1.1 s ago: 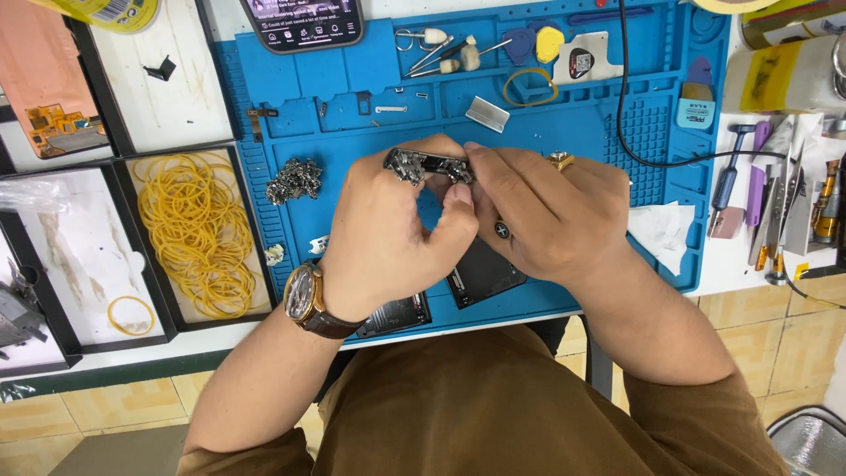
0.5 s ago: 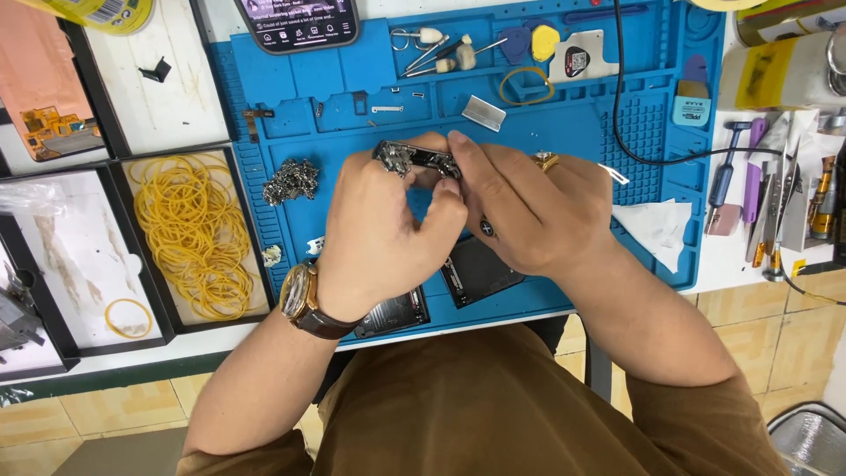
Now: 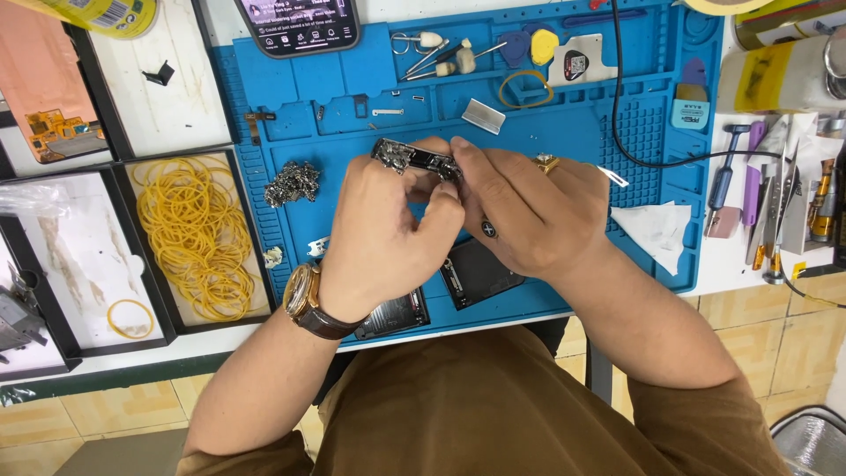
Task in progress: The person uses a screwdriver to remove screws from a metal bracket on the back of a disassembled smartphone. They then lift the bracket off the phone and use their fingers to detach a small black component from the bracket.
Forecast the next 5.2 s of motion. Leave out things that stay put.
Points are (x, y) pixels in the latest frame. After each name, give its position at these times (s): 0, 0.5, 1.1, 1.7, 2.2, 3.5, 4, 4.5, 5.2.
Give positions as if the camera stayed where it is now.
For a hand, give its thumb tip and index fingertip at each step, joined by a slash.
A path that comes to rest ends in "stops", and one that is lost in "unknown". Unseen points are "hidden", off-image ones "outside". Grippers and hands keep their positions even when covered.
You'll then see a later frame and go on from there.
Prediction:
black and silver metal hinge bracket: (415, 159) (423, 162) (434, 156) (450, 186) (460, 201) (492, 164) (488, 163) (487, 162) (474, 163)
gold screwdriver with cross-marked cap: (489, 229) (498, 224) (508, 215) (543, 201) (572, 183) (579, 159) (573, 169) (569, 173) (543, 199)
left hand: (445, 191)/(411, 232) (462, 186)/(441, 235) (475, 178)/(437, 215) (481, 193)/(478, 193) (492, 217)/(489, 233) (493, 196)/(467, 227) (482, 174)/(477, 151) (483, 172)/(465, 156) (482, 180)/(472, 175)
right hand: (465, 172)/(457, 150) (467, 166)/(467, 151) (483, 158)/(478, 153) (502, 166)/(495, 170) (507, 179)/(502, 180) (510, 168)/(490, 132) (505, 163)/(489, 133) (501, 163)/(485, 137) (493, 167)/(475, 133)

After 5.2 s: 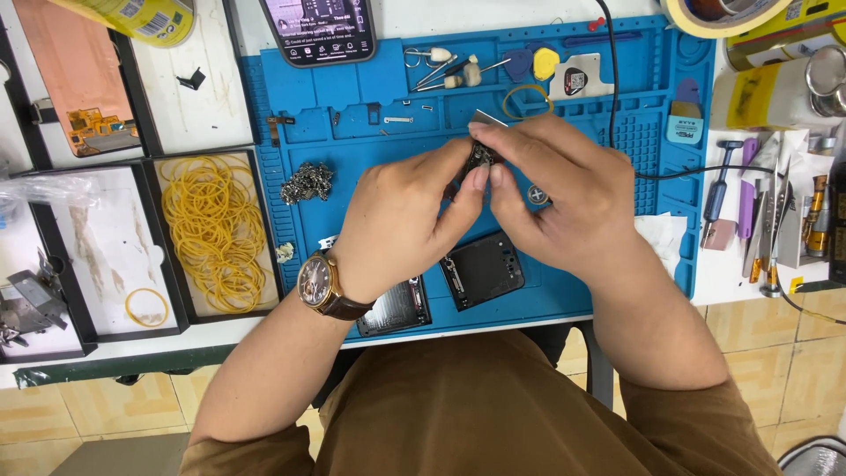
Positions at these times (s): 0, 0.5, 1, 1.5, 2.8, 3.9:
black and silver metal hinge bracket: (476, 161) (465, 162) (465, 157) (457, 165) (476, 175) (491, 169)
gold screwdriver with cross-marked cap: (538, 194) (524, 204) (532, 207) (520, 219) (518, 225) (558, 192)
left hand: (482, 176)/(474, 174) (477, 173)/(474, 173) (477, 171)/(491, 145) (468, 182)/(485, 167) (466, 184)/(507, 184) (492, 192)/(511, 126)
right hand: (493, 164)/(477, 133) (490, 161)/(474, 133) (490, 154)/(477, 137) (478, 162)/(469, 146) (483, 171)/(480, 158) (497, 176)/(487, 161)

